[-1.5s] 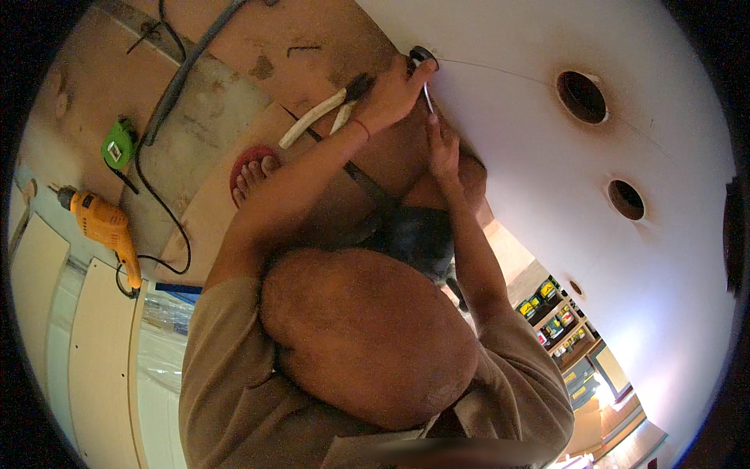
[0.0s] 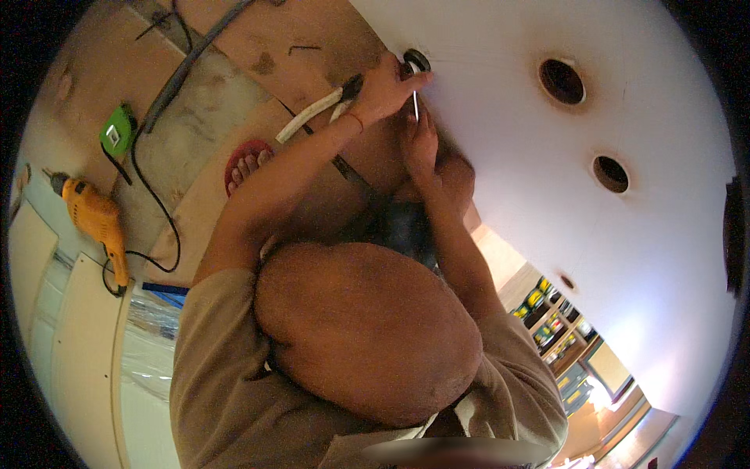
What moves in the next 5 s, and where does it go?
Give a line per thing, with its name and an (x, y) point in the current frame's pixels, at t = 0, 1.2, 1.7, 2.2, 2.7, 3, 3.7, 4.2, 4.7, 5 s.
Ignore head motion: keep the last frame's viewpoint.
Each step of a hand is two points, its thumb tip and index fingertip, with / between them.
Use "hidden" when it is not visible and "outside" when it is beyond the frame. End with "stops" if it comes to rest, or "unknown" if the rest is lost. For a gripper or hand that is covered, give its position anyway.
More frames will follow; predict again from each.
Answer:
silver adjustable wrench: (416, 106) (448, 82) (432, 96) (421, 96) (412, 101) (413, 101) (437, 88) (426, 96) (429, 103) (402, 113)
left hand: (430, 79)/(400, 70) (400, 42)/(414, 78) (395, 47)/(406, 75) (392, 55)/(395, 80) (389, 53)/(386, 73) (371, 54)/(373, 77) (377, 62)/(375, 78) (384, 66)/(383, 84) (374, 67)/(378, 86) (370, 76)/(377, 92)
right hand: (406, 119)/(417, 107) (460, 97)/(473, 98) (438, 115)/(448, 121) (416, 110)/(424, 113) (402, 119)/(414, 102) (417, 125)/(420, 115) (456, 111)/(452, 95) (425, 113)/(432, 111) (425, 118)/(427, 117) (397, 142)/(401, 124)

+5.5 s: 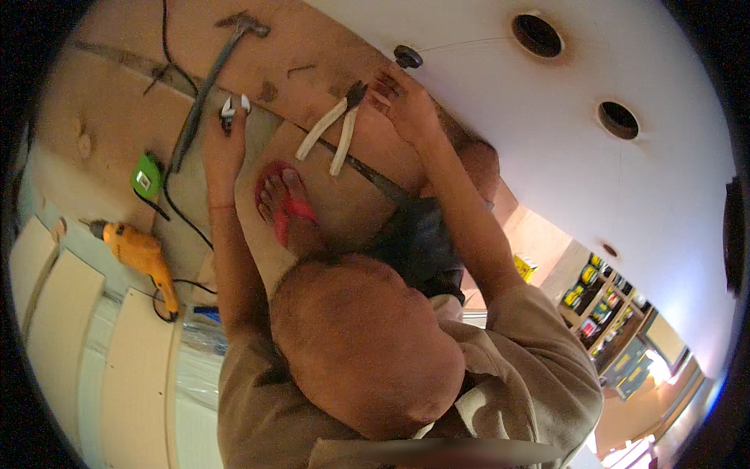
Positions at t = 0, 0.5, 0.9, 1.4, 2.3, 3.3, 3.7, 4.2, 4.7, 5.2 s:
silver adjustable wrench: (232, 121) (231, 147) stops
claw hammer with grey handle: (209, 82) (209, 82) (211, 80) (221, 91) (245, 134) (248, 121) (273, 114) (303, 47) (300, 56) (294, 51)
long thin nail: hidden hidden (230, 18) (230, 18) (230, 19) (371, 83) (375, 72) stops
left hand: (242, 108)/(230, 111) (256, 107)/(231, 94) (230, 95)/(209, 86) (226, 100)/(212, 100) (250, 140)/(253, 143) (251, 109)/(259, 120) (282, 122)/(271, 118) (320, 87)/(323, 69) (314, 96)/(322, 78) (313, 94)/(317, 76)
right hand: (388, 73)/(377, 73) (391, 57)/(386, 65) (392, 60)/(386, 68) (308, 75)/(316, 58) (226, 48)/(232, 34) (384, 75)/(376, 76) (386, 71)/(378, 72) stops

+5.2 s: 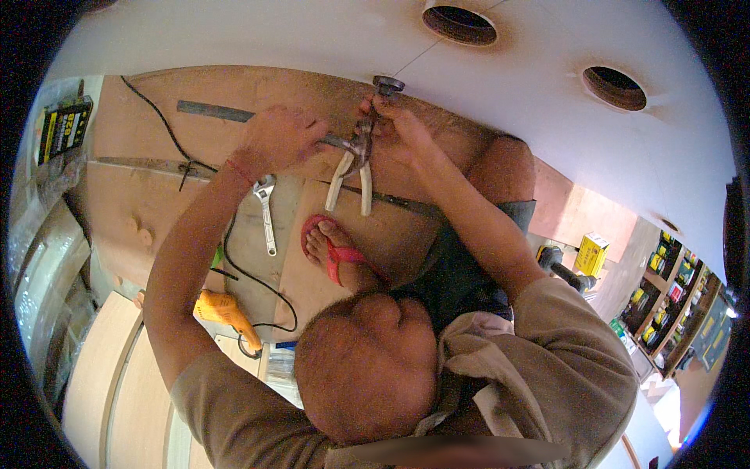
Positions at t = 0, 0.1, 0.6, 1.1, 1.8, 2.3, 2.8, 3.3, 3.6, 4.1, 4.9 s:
claw hammer with grey handle: (281, 124) (287, 131) (282, 131) (281, 132) (277, 157) (260, 154) stops
left hand: (317, 153)/(314, 135) (320, 157)/(319, 138) (318, 149)/(318, 134) (318, 151)/(319, 134) (311, 165)/(307, 146) (298, 130)/(288, 123) (372, 90)/(374, 93) (374, 88)/(375, 96) (375, 89)/(375, 99) (371, 87)/(371, 93) (363, 86)/(368, 87)
right hand: (378, 99)/(369, 101) (378, 99)/(371, 101) (377, 98)/(369, 100) (377, 99)/(371, 99) (379, 97)/(373, 96) (380, 94)/(372, 95) (377, 110)/(370, 109) (406, 140)/(401, 140) (406, 136)/(404, 136) stops

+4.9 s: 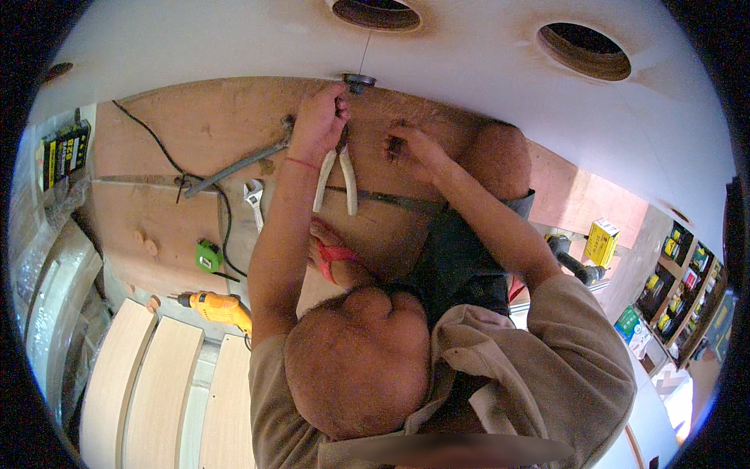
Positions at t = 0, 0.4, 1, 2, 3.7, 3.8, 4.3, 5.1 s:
long thin nail: (345, 98) (343, 101) (365, 112) (350, 98) (360, 100) (359, 100) (370, 123) (388, 160)
left hand: (338, 85)/(344, 86) (345, 94)/(345, 95) (366, 98)/(368, 100) (376, 91)/(352, 93) (381, 97)/(357, 93) (380, 96)/(357, 92) (378, 123)/(360, 117) (363, 79)/(371, 73)
right hand: (386, 130)/(386, 131) (385, 130)/(383, 131) (386, 128)/(381, 128) (389, 127)/(378, 125) (393, 126)/(378, 125) (393, 125)/(378, 124) (389, 111)/(391, 102) (366, 71)/(355, 78)

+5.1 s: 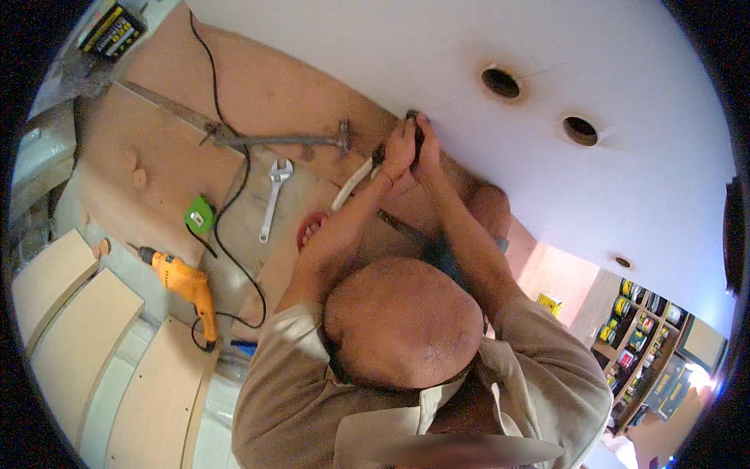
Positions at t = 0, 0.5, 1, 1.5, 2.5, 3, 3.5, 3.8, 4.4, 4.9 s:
pliers with white handles: (359, 176) (359, 176) (359, 176) (359, 176) (359, 176) (359, 176) (371, 176) (380, 178) (393, 165) (398, 178)
left hand: (411, 120)/(412, 120) (409, 122)/(410, 127) (412, 123)/(416, 129) (422, 121)/(427, 127) (426, 121)/(432, 121) (326, 153)/(319, 136) (374, 197)/(362, 185) (388, 195)/(382, 189) (389, 173)/(392, 175) (398, 184)/(387, 198)
right hand: (420, 115)/(409, 117) (420, 117)/(404, 117) (421, 120)/(409, 123) (438, 117)/(418, 118) (425, 111)/(418, 117) (428, 158)/(428, 155) (373, 194)/(376, 186) (389, 168)/(388, 166) (391, 149)/(394, 153) (391, 170)/(391, 181)

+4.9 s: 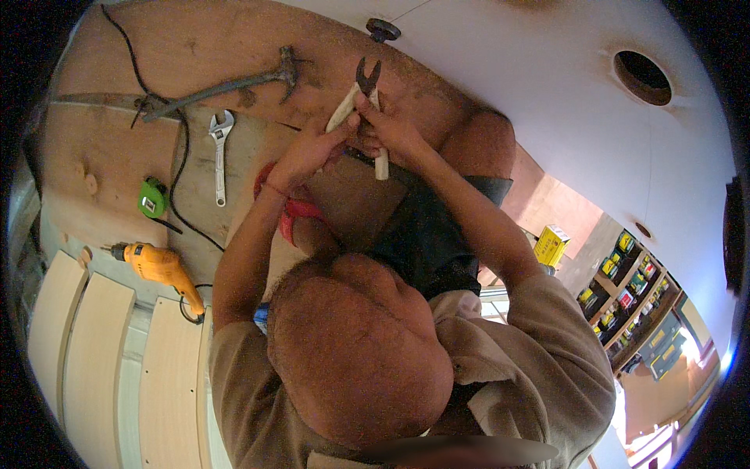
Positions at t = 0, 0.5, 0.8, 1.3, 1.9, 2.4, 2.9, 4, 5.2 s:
pliers with white handles: (363, 108) (361, 88) (356, 84) (362, 82) (358, 78) (353, 83) (357, 88) (358, 88) (323, 115)
left hand: (361, 117)/(351, 134) (350, 101)/(368, 107) (339, 89)/(350, 105) (355, 94)/(331, 122) (342, 83)/(322, 90) (337, 86)/(340, 98) (330, 101)/(365, 97) (346, 101)/(337, 95) (319, 135)/(313, 139)
right hand: (354, 99)/(357, 111) (362, 75)/(358, 83) (357, 72)/(355, 76) (356, 74)/(360, 89) (355, 60)/(345, 84) (341, 59)/(347, 77) (345, 67)/(348, 80) (351, 71)/(350, 84) (390, 81)/(394, 84)

